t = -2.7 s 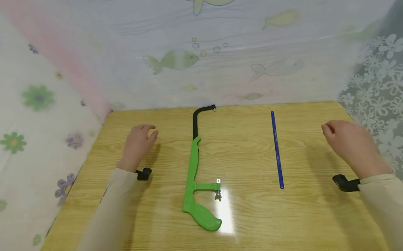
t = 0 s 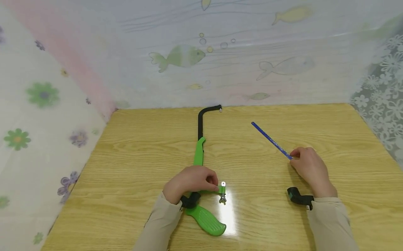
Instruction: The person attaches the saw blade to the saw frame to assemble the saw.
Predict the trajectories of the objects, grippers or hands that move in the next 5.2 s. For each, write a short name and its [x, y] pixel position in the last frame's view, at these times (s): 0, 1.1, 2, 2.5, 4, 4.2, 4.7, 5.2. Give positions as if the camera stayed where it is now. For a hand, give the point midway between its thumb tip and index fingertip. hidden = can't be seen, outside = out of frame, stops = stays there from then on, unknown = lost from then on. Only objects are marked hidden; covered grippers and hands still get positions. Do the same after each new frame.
blue saw blade: [288, 155] [283, 158] [265, 151] [254, 148] [227, 145] stops
right hand: [289, 159] [281, 162] [266, 154] [253, 150] [227, 146] stops

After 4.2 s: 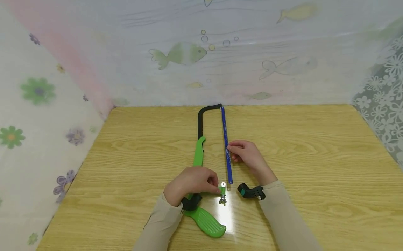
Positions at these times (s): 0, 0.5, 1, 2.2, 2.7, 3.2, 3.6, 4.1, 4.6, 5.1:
right hand: [226, 146] [225, 146] [225, 146] [221, 148] [223, 147] [225, 151] [225, 162] [231, 180] [230, 186] [229, 190]

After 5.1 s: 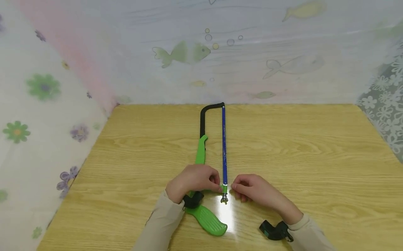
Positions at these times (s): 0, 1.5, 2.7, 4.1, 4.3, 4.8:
right hand: [231, 189] [227, 202] [224, 204] [226, 203] stops

